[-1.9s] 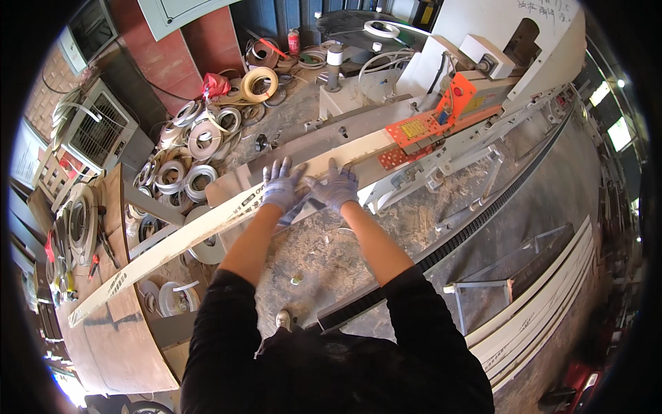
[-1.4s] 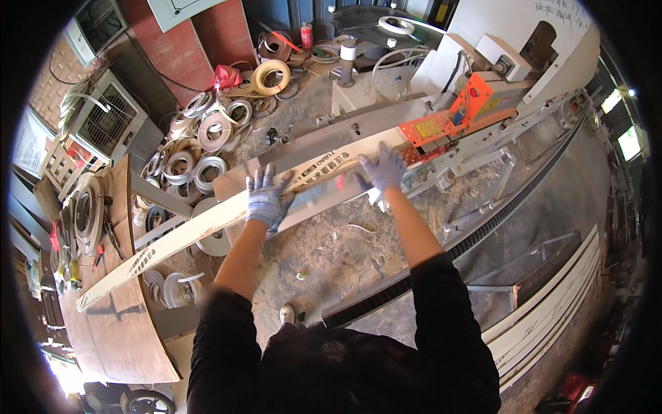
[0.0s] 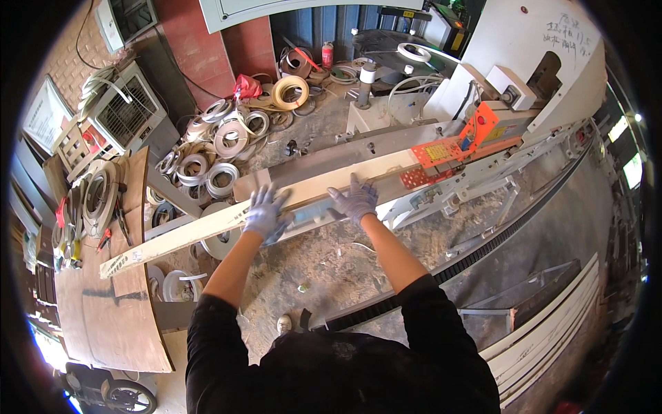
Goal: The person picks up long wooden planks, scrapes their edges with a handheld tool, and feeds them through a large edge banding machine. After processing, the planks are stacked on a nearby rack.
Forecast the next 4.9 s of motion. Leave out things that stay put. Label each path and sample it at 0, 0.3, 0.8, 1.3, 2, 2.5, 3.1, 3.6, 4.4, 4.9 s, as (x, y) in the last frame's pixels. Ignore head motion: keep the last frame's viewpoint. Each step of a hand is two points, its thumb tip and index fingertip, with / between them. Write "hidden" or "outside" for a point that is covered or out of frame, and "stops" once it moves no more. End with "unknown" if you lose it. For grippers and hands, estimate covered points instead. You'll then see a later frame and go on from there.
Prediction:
long pale wooden plank with black lettering: (300, 191) (300, 193) (307, 189) (295, 194) (329, 184) (357, 178) (384, 169) (392, 172) hidden hidden
long pale wooden plank with green logos: (568, 343) (568, 343) (568, 343) (568, 343) (568, 343) (568, 343) (568, 343) outside outside outside
left hand: (290, 215)/(288, 190) (275, 216)/(269, 193) (306, 207)/(304, 184) (279, 212)/(274, 193) (253, 221)/(249, 202) (283, 210)/(282, 190) (339, 182)/(336, 163) (340, 234)/(339, 209) (324, 398)/(333, 385) outside
right hand: (328, 189)/(357, 172) (360, 181)/(383, 166) (311, 193)/(342, 178) (347, 181)/(368, 171) (329, 184)/(359, 168) (398, 261)/(397, 248) (393, 354)/(398, 351) outside outside outside

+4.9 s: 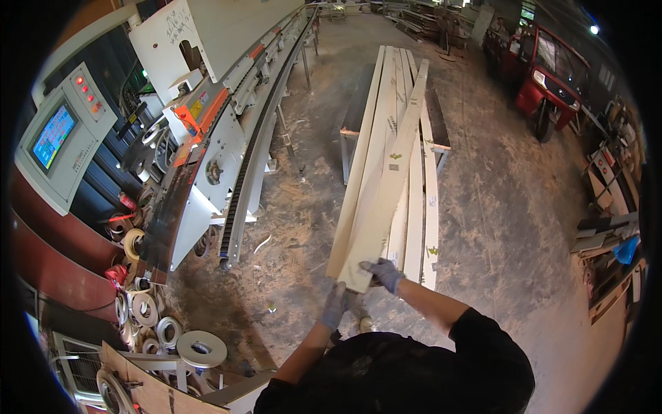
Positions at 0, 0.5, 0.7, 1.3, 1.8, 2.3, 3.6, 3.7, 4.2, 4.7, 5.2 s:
long pale wooden plank with green logos: (396, 164) (298, 249) (269, 305) (268, 348) outside (195, 321) (141, 359) (139, 355) (138, 346) (155, 357) (152, 358)
left hand: (342, 286)/(346, 280) (214, 375)/(223, 368) outside/(206, 404) outside outside outside (173, 376)/(153, 367) (170, 372)/(151, 363) (167, 362)/(148, 354) (161, 350)/(146, 348) (158, 355)/(147, 358)
right hand: (362, 263)/(363, 264) (335, 219)/(330, 226) (319, 227)/(316, 233) (373, 220)/(360, 225) (330, 247)/(314, 259) (242, 283)/(238, 292) (171, 282)/(172, 260) (166, 279)/(169, 255) (163, 279)/(167, 250) (171, 261)/(168, 234) (166, 258)/(165, 231)

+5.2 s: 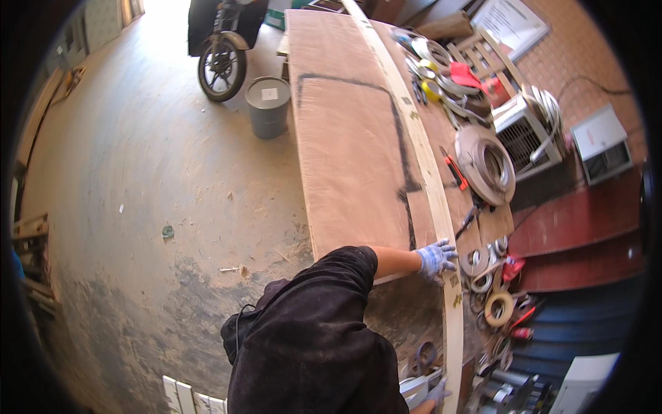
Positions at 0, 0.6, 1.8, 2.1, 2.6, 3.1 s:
long pale wooden plank with green logos: (449, 264) (453, 256) (446, 331) (449, 353) stops
left hand: (439, 286)/(454, 270) (437, 280)/(450, 270) (426, 335)/(443, 328) (403, 320)/(424, 313) (324, 319)/(333, 308) (261, 290)/(258, 280)
right hand: (445, 375)/(452, 392) (450, 361)/(457, 380) (438, 409)/outside (419, 392)/(431, 397) (419, 374)/(436, 382) (418, 362)/(437, 367)

